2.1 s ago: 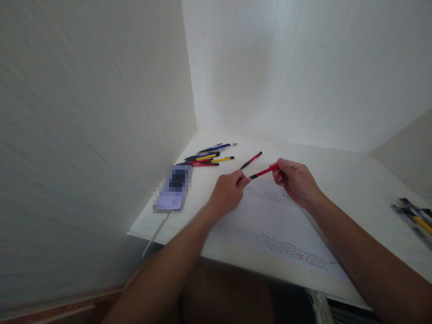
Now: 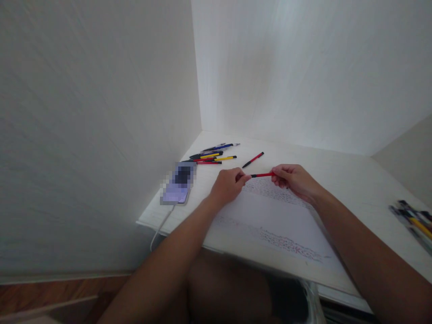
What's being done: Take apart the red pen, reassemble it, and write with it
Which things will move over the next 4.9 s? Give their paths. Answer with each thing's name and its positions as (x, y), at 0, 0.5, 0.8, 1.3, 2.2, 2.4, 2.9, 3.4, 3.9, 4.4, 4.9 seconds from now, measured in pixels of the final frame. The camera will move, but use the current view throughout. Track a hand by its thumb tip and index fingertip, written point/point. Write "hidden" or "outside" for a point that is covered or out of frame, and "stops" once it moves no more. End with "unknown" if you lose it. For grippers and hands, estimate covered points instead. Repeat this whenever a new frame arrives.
red pen barrel: (267, 175) (267, 179) (267, 176) (274, 174) (277, 171) (275, 173) hidden hidden hidden hidden (275, 174)
black pen grip section: (254, 176) (251, 176) (248, 176) (237, 171) (234, 171) (235, 170) (240, 171) (235, 172) stops
thin ink refill: hidden hidden hidden (247, 173) (244, 171) (246, 171) (253, 174) (258, 173) (255, 173) (258, 171) (262, 169)
left hand: (249, 176)/(245, 181) (247, 178)/(246, 176) (245, 169)/(242, 184) (236, 173)/(235, 171) (231, 170)/(229, 168) (233, 169)/(230, 168) (238, 170)/(235, 168) (231, 173)/(232, 172) (245, 175)/(244, 176) (239, 175)/(239, 177) (221, 168)/(222, 171)
right hand: (270, 170)/(272, 177) (266, 174)/(267, 183) (267, 180)/(271, 178) (273, 174)/(272, 176) (279, 172)/(278, 172) (274, 172)/(274, 169) (263, 176)/(258, 176) (272, 170)/(265, 173) (268, 171)/(263, 173) (273, 169)/(267, 171) (276, 168)/(270, 168)

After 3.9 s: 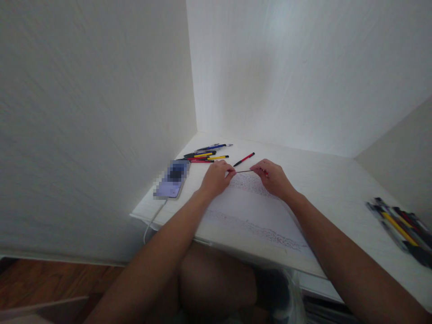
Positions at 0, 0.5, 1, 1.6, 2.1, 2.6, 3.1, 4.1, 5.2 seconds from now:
thin ink refill: (244, 171) (247, 169) (251, 167) (247, 172) (249, 175) (258, 166) (243, 180) (233, 207) (248, 193)
left hand: (235, 173)/(234, 174) (230, 173)/(230, 175) (213, 167)/(215, 170) (238, 175)/(237, 174) (246, 176)/(245, 180) (231, 195)/(231, 185) (231, 207)/(235, 185) (232, 206)/(235, 184) (217, 205)/(222, 181)
right hand: (256, 169)/(251, 171) (260, 168)/(255, 169) (264, 166)/(259, 166) (256, 170)/(253, 169) (250, 178)/(247, 176) (250, 169)/(251, 173) (234, 193)/(235, 195) (222, 215)/(220, 217) (235, 194)/(238, 196)

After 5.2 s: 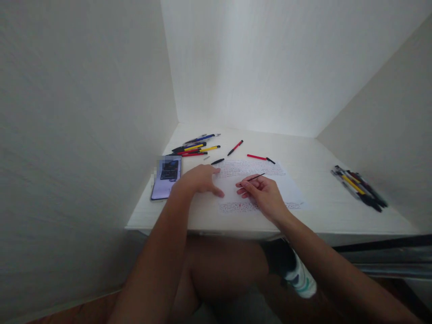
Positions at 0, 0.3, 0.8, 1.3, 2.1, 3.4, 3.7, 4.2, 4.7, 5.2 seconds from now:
thin ink refill: (254, 177) (235, 155) (229, 165) (229, 167) (228, 168) (230, 169) (230, 169) (231, 169) (231, 167) (258, 148)
right hand: (242, 180)/(243, 183) (223, 166)/(224, 167) (219, 175)/(218, 174) (219, 177)/(219, 176) (219, 177)/(219, 177) (220, 175)/(221, 177) (220, 176)/(220, 177) (221, 176)/(221, 177) (222, 175)/(223, 176) (244, 147)/(245, 149)

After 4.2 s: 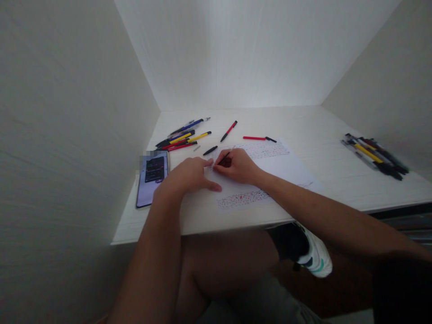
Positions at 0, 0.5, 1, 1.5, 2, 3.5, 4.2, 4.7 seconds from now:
thin ink refill: (224, 157) (225, 156) (253, 128) (255, 126) (252, 127) (246, 129) (241, 133) (240, 136)
left hand: (219, 190)/(215, 164) (218, 189)/(214, 164) (217, 188)/(212, 161) (192, 151)/(194, 148) (203, 145)/(205, 147) (214, 142)/(215, 149) (219, 144)/(219, 149) (218, 144)/(219, 147)
right hand: (214, 167)/(215, 168) (215, 166)/(217, 167) (237, 129)/(239, 132) (243, 125)/(245, 128) (239, 126)/(240, 130) (234, 130)/(234, 134) (227, 139)/(227, 141) (238, 124)/(223, 141)

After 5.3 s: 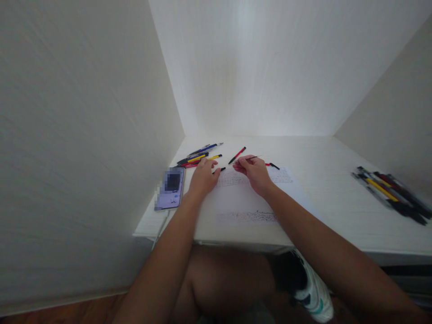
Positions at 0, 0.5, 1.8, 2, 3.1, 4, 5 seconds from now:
thin ink refill: (248, 159) (247, 159) (236, 158) (225, 161) hidden hidden hidden
left hand: (218, 169)/(218, 165) (220, 171)/(222, 172) (219, 168)/(221, 169) (213, 169)/(214, 171) (229, 177)/(231, 173) (230, 165)/(232, 164) (229, 164)/(228, 165)
right hand: (238, 158)/(238, 161) (238, 162)/(245, 152) (246, 153)/(243, 148) (243, 162)/(239, 161) (238, 171)/(232, 171) (234, 166)/(235, 161) (235, 163)/(236, 161)

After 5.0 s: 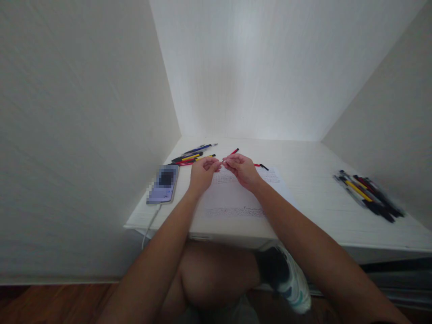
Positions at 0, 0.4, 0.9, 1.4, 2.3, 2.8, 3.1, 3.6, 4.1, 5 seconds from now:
red pen barrel: (257, 165) (257, 165) (257, 165) (257, 165) (246, 163) (240, 158) (235, 162) (235, 162) (233, 165) (230, 169)
left hand: (220, 162)/(219, 164) (219, 165)/(221, 167) (218, 164)/(219, 168) (221, 166)/(222, 169) (220, 172)/(221, 174) (225, 167)/(226, 169) (224, 167)/(226, 168) (223, 169)/(224, 171) (223, 171)/(224, 173) (220, 163)/(224, 159)
right hand: (226, 161)/(227, 160) (224, 163)/(226, 162) (224, 163)/(226, 159) (223, 165)/(224, 161) (253, 163)/(246, 164) (243, 159)/(235, 162) (239, 165)/(234, 166) (240, 162)/(236, 164) (240, 165)/(234, 167) (229, 172)/(229, 174)

